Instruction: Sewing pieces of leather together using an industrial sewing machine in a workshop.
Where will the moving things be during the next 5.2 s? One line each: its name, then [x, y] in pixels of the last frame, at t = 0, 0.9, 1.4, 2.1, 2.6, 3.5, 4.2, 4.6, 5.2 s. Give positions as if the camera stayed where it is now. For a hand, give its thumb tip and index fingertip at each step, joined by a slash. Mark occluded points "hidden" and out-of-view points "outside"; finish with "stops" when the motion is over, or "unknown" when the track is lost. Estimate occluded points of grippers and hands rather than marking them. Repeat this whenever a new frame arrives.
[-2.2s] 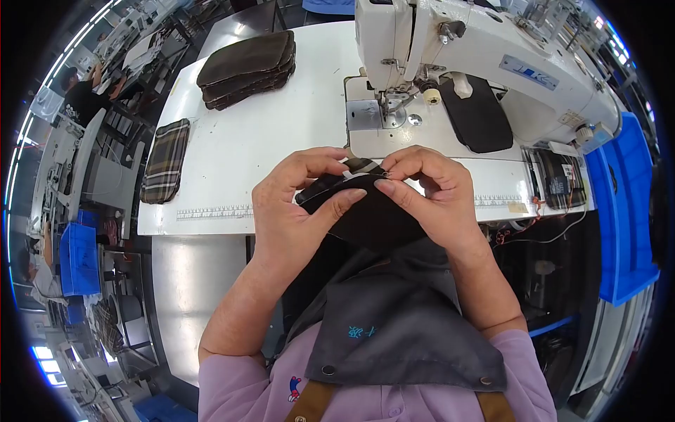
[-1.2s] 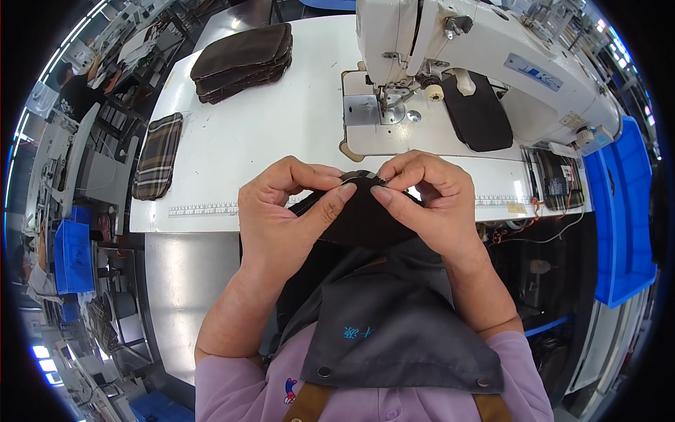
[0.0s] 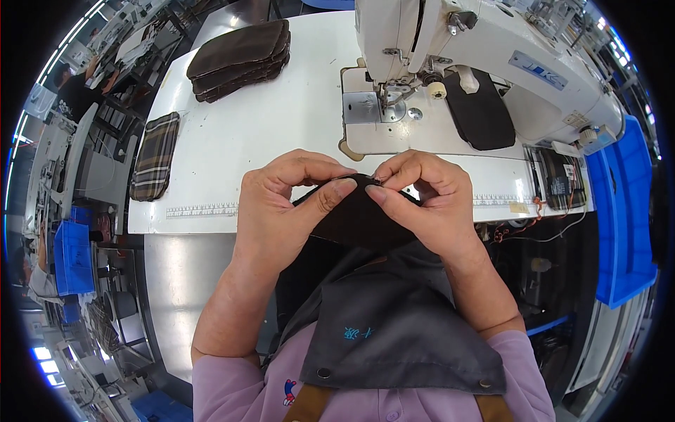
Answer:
dark leather panel with plaid backing: [359, 215] [351, 182] [351, 170] [350, 172] [351, 163] [351, 144] stops
left hand: [351, 185]/[347, 169] [367, 118]/[360, 112] [369, 105]/[364, 97] [370, 106]/[361, 100] [365, 97]/[359, 88] [376, 213]/[385, 183] [372, 205]/[383, 195] [368, 208]/[383, 194] [371, 220]/[372, 213]
right hand: [370, 196]/[386, 195] [393, 147]/[384, 138] [398, 142]/[386, 131] [394, 141]/[387, 132] [394, 134]/[384, 125] [398, 142]/[393, 125] [392, 227]/[393, 213] [391, 228]/[393, 215] [402, 219]/[405, 209]

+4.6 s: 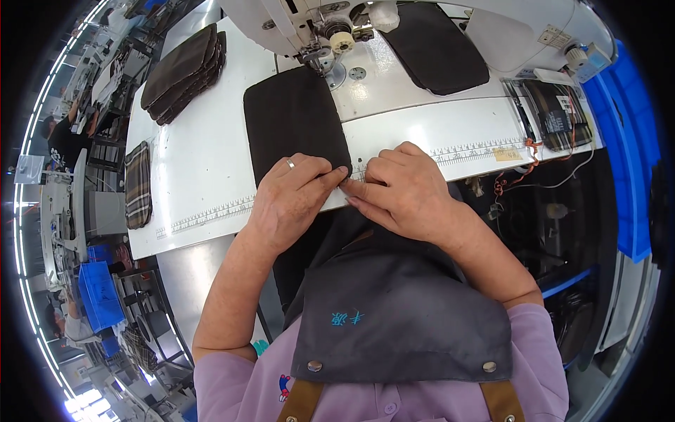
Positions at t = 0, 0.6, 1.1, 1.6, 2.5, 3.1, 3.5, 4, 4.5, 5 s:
dark leather panel with plaid backing: [295, 131] [295, 127] [291, 121] [290, 123] [292, 125] [289, 125] [291, 120] [287, 107] [281, 80] [281, 74]
left hand: [329, 185]/[339, 168] [336, 197]/[334, 190] [335, 180]/[332, 175] [332, 189]/[333, 180] [329, 193]/[329, 185] [316, 196]/[322, 181] [330, 162]/[338, 140] [333, 143]/[338, 117] [320, 115]/[327, 91] [314, 123]/[326, 110]
right hand: [357, 201]/[355, 187] [366, 190]/[365, 179] [360, 165]/[357, 159] [361, 164]/[361, 158] [363, 172]/[356, 168] [359, 175]/[347, 164] [361, 182]/[351, 173] [362, 164]/[355, 153] [346, 120]/[349, 116] [343, 115]/[339, 108]

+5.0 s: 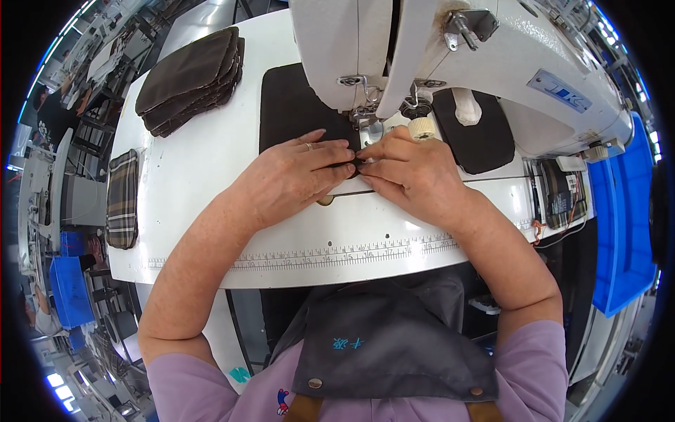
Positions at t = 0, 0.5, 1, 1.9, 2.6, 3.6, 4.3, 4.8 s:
dark leather panel with plaid backing: [306, 114] [301, 104] [278, 127] [279, 157] [277, 158] [287, 151] stops
left hand: [333, 177]/[349, 165] [331, 152]/[343, 140] [347, 143]/[340, 133] [359, 203]/[357, 137] [319, 189]/[350, 148] [334, 190]/[347, 179] [340, 195]/[343, 188] [338, 190]/[340, 187]
right hand: [368, 176]/[366, 169] [370, 160]/[363, 143] [373, 159]/[370, 143] [373, 183]/[367, 165] [362, 190]/[365, 176] [368, 207]/[369, 200] [376, 200]/[376, 191] [374, 187]/[370, 182]

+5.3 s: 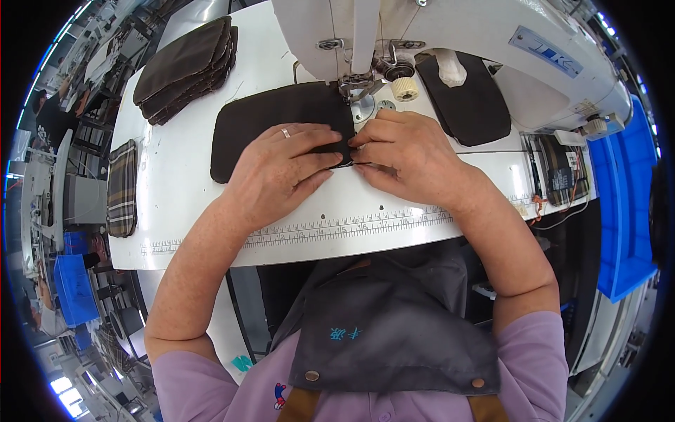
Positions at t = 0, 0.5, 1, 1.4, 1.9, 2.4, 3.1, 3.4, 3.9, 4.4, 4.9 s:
dark leather panel with plaid backing: [278, 124] [276, 115] [274, 113] [270, 131] [287, 155] [303, 172] [308, 160] [309, 158] [308, 157] stops
left hand: [325, 171]/[334, 156] [323, 148]/[339, 135] [327, 123]/[337, 109] [335, 122]/[334, 105] [327, 120]/[331, 110] [326, 130]/[340, 106] [347, 149]/[348, 117] [342, 235]/[364, 186] [341, 218]/[348, 205] [341, 222]/[340, 217] [337, 200]/[351, 177]
right hand: [368, 168]/[364, 159] [363, 148]/[363, 140] [363, 136]/[358, 115] [363, 136]/[358, 115] [363, 136]/[359, 117] [356, 159]/[360, 138] [369, 183]/[372, 163] [373, 241]/[371, 223] [371, 236]/[368, 223] [369, 230]/[363, 212] [373, 221]/[374, 213]

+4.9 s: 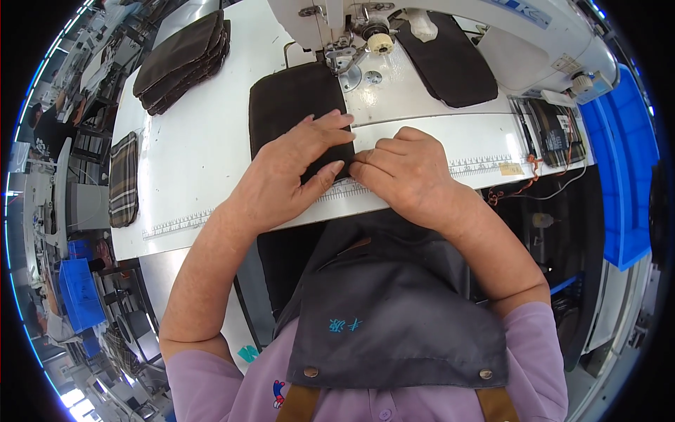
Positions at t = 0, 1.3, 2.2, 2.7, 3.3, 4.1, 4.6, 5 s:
dark leather panel with plaid backing: [301, 120] [276, 54] [261, 103] [279, 104] [276, 95] [279, 83] [272, 75] [261, 80]
left hand: [331, 164]/[343, 141] [323, 103]/[330, 93] [328, 97]/[328, 79] [332, 113]/[332, 91] [323, 104]/[327, 86] [317, 137]/[335, 124] [315, 112]/[332, 101] [320, 95]/[328, 82]
right hand: [368, 184]/[368, 175] [356, 109]/[348, 94] [354, 108]/[352, 97] [356, 135]/[353, 121] [359, 131]/[355, 120] [365, 130]/[357, 120] [359, 111]/[355, 104] [356, 112]/[347, 87]

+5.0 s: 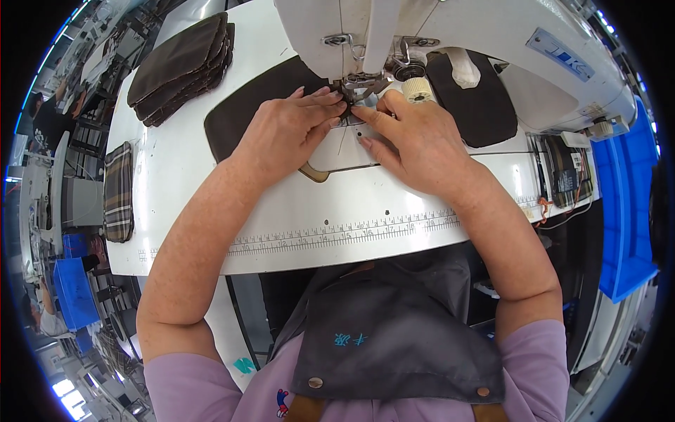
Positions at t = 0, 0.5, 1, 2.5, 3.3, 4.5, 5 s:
dark leather panel with plaid backing: [268, 112] [301, 156] [298, 149] [129, 48] [175, 58] stops
plain dark leather panel: [475, 99] [475, 99] [475, 99] [475, 99] [475, 99] [392, 215] [378, 213]
left hand: [331, 120]/[340, 105] [348, 123]/[337, 100] [348, 124]/[332, 87] [100, 79]/[103, 62] [415, 150]/[420, 140] [345, 287]/[351, 286] [360, 294]/[354, 279]
right hand: [369, 141]/[361, 113] [373, 137]/[369, 117] [375, 136]/[369, 117] [376, 137]/[370, 127] [415, 202]/[413, 194] [439, 158]/[437, 140] [402, 137]/[421, 145]

